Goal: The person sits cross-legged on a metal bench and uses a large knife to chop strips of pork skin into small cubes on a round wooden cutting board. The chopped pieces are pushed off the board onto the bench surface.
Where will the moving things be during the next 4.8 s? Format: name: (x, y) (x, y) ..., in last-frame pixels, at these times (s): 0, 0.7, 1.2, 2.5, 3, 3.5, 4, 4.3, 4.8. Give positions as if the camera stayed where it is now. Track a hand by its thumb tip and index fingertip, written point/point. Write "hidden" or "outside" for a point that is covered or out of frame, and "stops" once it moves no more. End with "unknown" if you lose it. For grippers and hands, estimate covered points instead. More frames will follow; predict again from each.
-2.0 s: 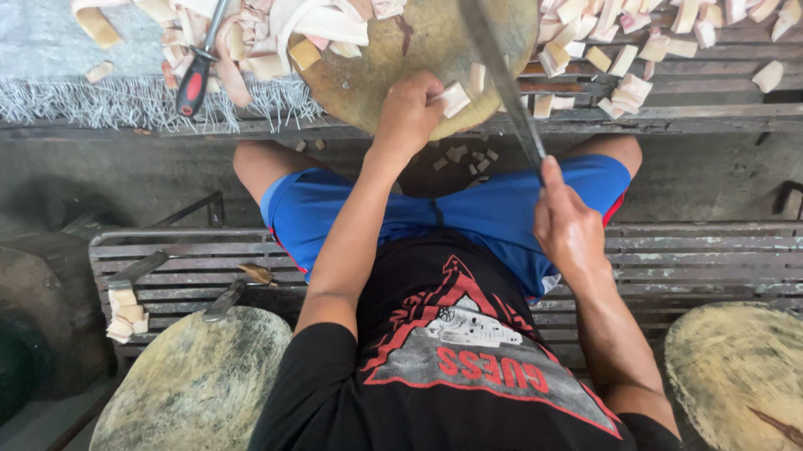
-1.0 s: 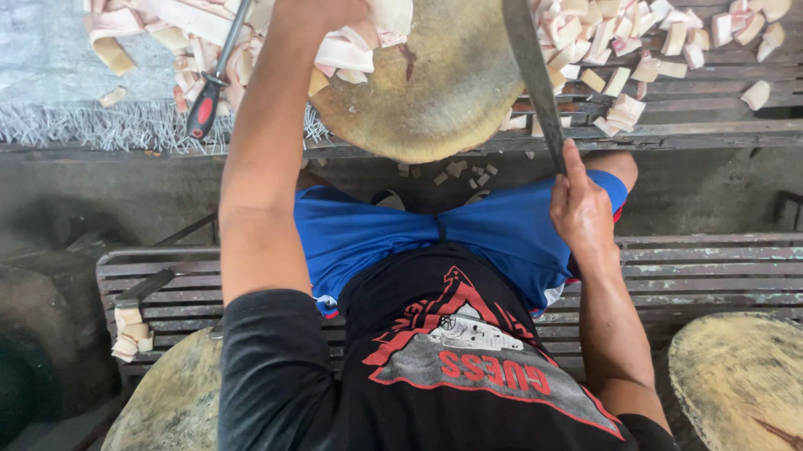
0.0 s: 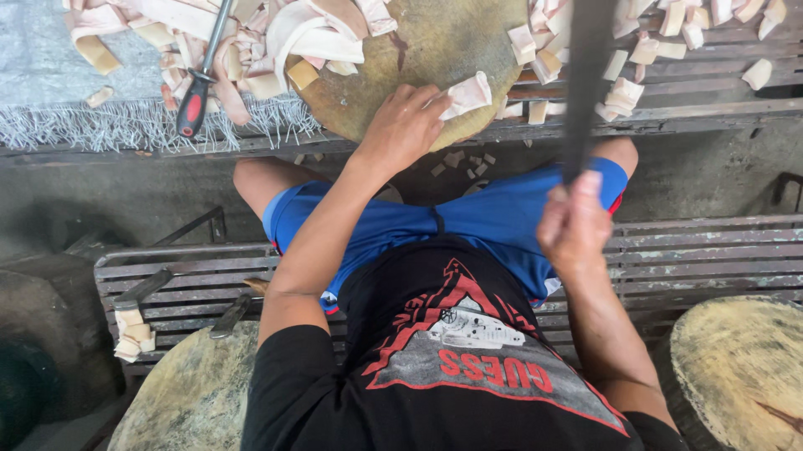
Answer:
large knife with wooden handle: (585, 88) (505, 90) (520, 98) (464, 119) (527, 69) (536, 73) (545, 88) (509, 85) (482, 97)
pale pork skin strip: (460, 98) (434, 111) (428, 118) (416, 125) hidden hidden hidden hidden hidden
pale pinkish pork skin strip: (338, 13) (338, 13) (338, 13) (338, 13) (362, 7) (386, 2) (446, 98) stops
left hand: (438, 125)/(447, 101) (409, 143)/(408, 116) (404, 145)/(407, 125) (380, 118)/(379, 97) unknown
right hand: (558, 191)/(584, 163) (543, 196)/(549, 158) (538, 196)/(548, 161) (509, 218)/(511, 182) (550, 156)/(558, 117) (557, 151)/(568, 113) (560, 180)/(579, 141) (544, 193)/(556, 156) (530, 194)/(533, 153)

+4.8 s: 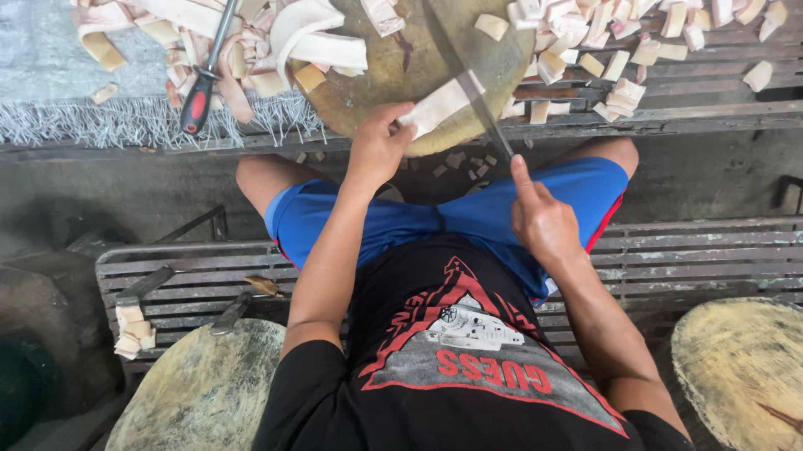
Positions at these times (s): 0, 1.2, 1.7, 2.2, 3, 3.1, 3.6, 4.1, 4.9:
large knife with wooden handle: (477, 100) (524, 101) (486, 108) (447, 138) (535, 82) (537, 83) (508, 88) (510, 84) (476, 104)
pale pinkish pork skin strip: (439, 105) (426, 119) (424, 120) hidden hidden hidden hidden hidden hidden
white pork skin strip: (330, 50) (330, 50) (330, 50) (333, 53) (477, 90) (476, 85) (467, 100) (443, 110) (428, 122)
left hand: (412, 132)/(410, 110) (411, 121)/(407, 114) (396, 119)/(393, 110) (326, 72)/(318, 36) (461, 113)/(466, 71) (460, 115)/(466, 78) (457, 117)/(462, 86) (407, 151)/(406, 122) (402, 147)/(402, 119)
right hand: (525, 196)/(528, 155) (521, 199)/(533, 165) (512, 212)/(512, 191) (512, 222)/(509, 185) (557, 158)/(567, 118) (558, 160)/(571, 121) (553, 191)/(559, 151) (550, 191)/(557, 153) (531, 204)/(533, 163)

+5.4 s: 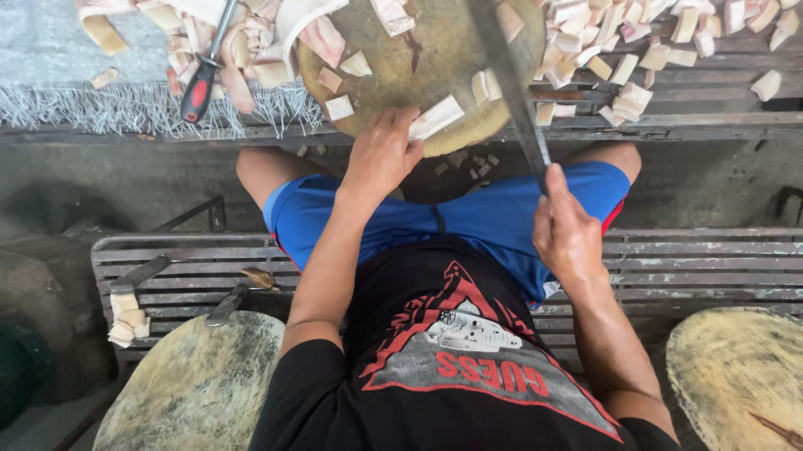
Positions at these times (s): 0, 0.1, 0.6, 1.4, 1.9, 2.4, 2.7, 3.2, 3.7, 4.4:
large knife with wooden handle: (517, 100) (539, 106) (463, 124) (464, 133) (563, 64) (552, 94) (642, 97) (577, 95) (486, 111) (536, 107)
white pork skin strip: (434, 119) (435, 118) (435, 120) (461, 93) hidden hidden hidden hidden hidden hidden
long curved white pork skin strip: (302, 13) (302, 13) (302, 13) (314, 11) (313, 3) (473, 97) (478, 102) (463, 107) (443, 119) (432, 124)
left hand: (415, 143)/(414, 114) (416, 142)/(415, 113) (423, 140)/(420, 112) (298, 41)/outside (309, 29)/outside (451, 128)/(462, 90) (447, 137)/(465, 97) (433, 138)/(434, 96) (408, 157)/(411, 123) (410, 158)/(412, 145)
right hand: (540, 206)/(552, 170) (537, 205)/(552, 171) (519, 217)/(520, 179) (522, 222)/(521, 187) (576, 150)/(592, 109) (566, 177)/(589, 136) (603, 191)/(614, 181) (563, 197)/(582, 161) (536, 205)/(542, 168) (538, 208)/(552, 176)

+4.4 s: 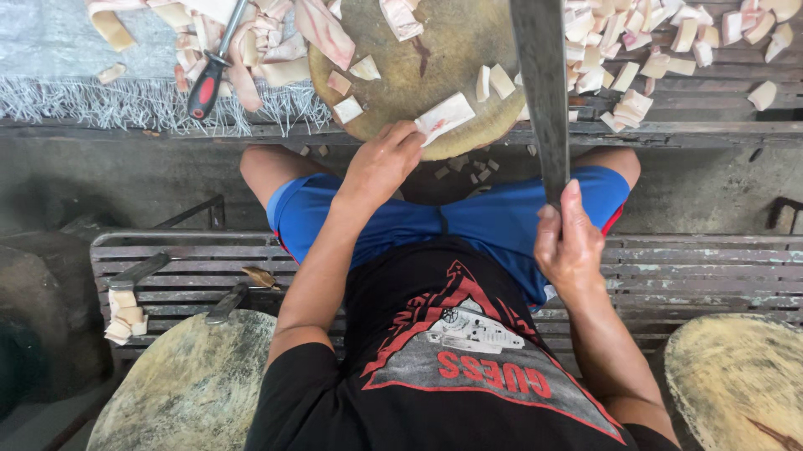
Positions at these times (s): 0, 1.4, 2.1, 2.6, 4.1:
large knife with wooden handle: (546, 106) (448, 139) (501, 89) (556, 89) (591, 107)
pink meaty pork skin strip: (324, 33) (324, 33) (317, 10) (477, 100) (458, 112)
left hand: (417, 154)/(419, 141) (402, 134)/(399, 124) (339, 41)/(299, 2) (437, 129)/(458, 106) (420, 138)/(433, 120)
right hand: (544, 207)/(560, 175) (505, 222)/(505, 186) (540, 191)/(545, 153) (570, 183)/(586, 145) (581, 206)/(607, 174)

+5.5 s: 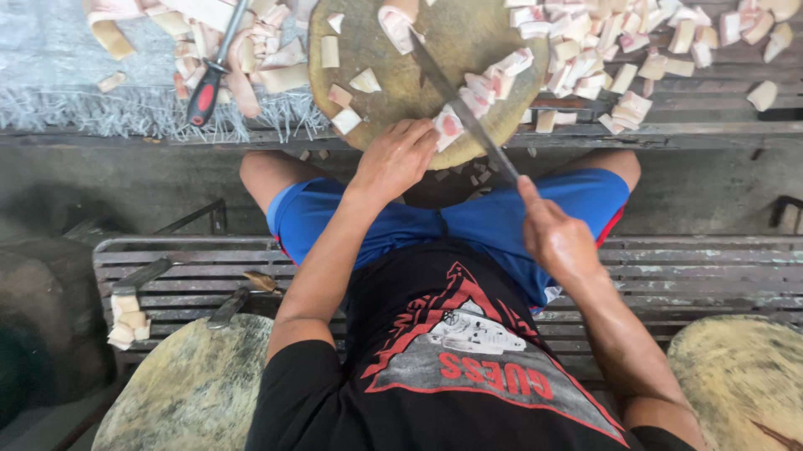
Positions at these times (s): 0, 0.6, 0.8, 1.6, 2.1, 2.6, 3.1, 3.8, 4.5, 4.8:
large knife with wooden handle: (470, 119) (485, 126) (491, 125) (562, 91) (612, 107) (574, 108) (531, 98) (493, 122) outside outside
pink meaty pork skin strip: (448, 125) (455, 110) (460, 103) hidden hidden hidden hidden hidden hidden hidden
folded pink pork skin strip: (398, 24) (398, 24) (398, 24) (461, 58) (485, 100) (463, 116) (457, 114) (444, 123) hidden hidden
left hand: (431, 148)/(434, 132) (406, 130)/(411, 114) (383, 60)/(366, 25) (466, 53)/(463, 37) (473, 113)/(475, 101) (417, 146)/(438, 129) (423, 137)/(437, 122) (427, 137)/(432, 118) (425, 106)/(419, 103) (406, 43)/(382, 1)
right hand: (534, 211)/(530, 175) (528, 218)/(532, 181) (533, 228)/(537, 192) (574, 175)/(589, 139) (586, 201)/(616, 175) (564, 201)/(584, 172) (542, 206)/(552, 171) (531, 220)/(535, 183) (621, 63)/(641, 12) (512, 45)/outside

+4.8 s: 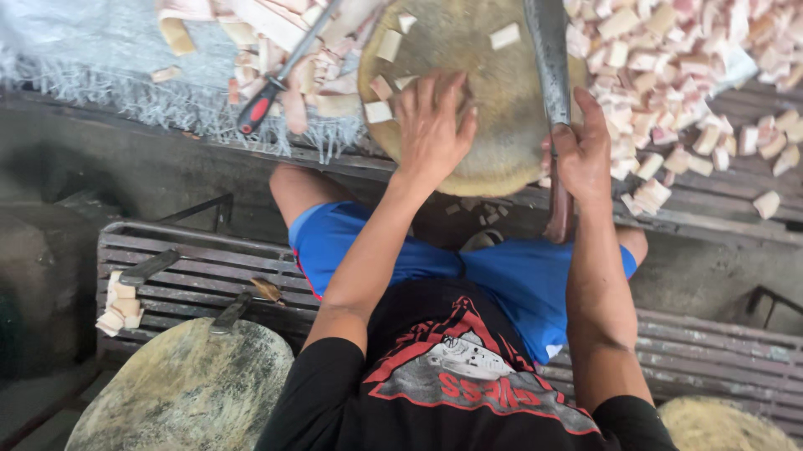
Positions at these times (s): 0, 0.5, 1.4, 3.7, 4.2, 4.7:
large knife with wooden handle: (555, 81) (572, 61) stops
bunch of pork skin strips: hidden hidden outside (395, 38) stops
left hand: (471, 115)/(459, 77) outside outside outside unknown
right hand: (566, 135)/(584, 95) outside outside outside outside (394, 16)/outside

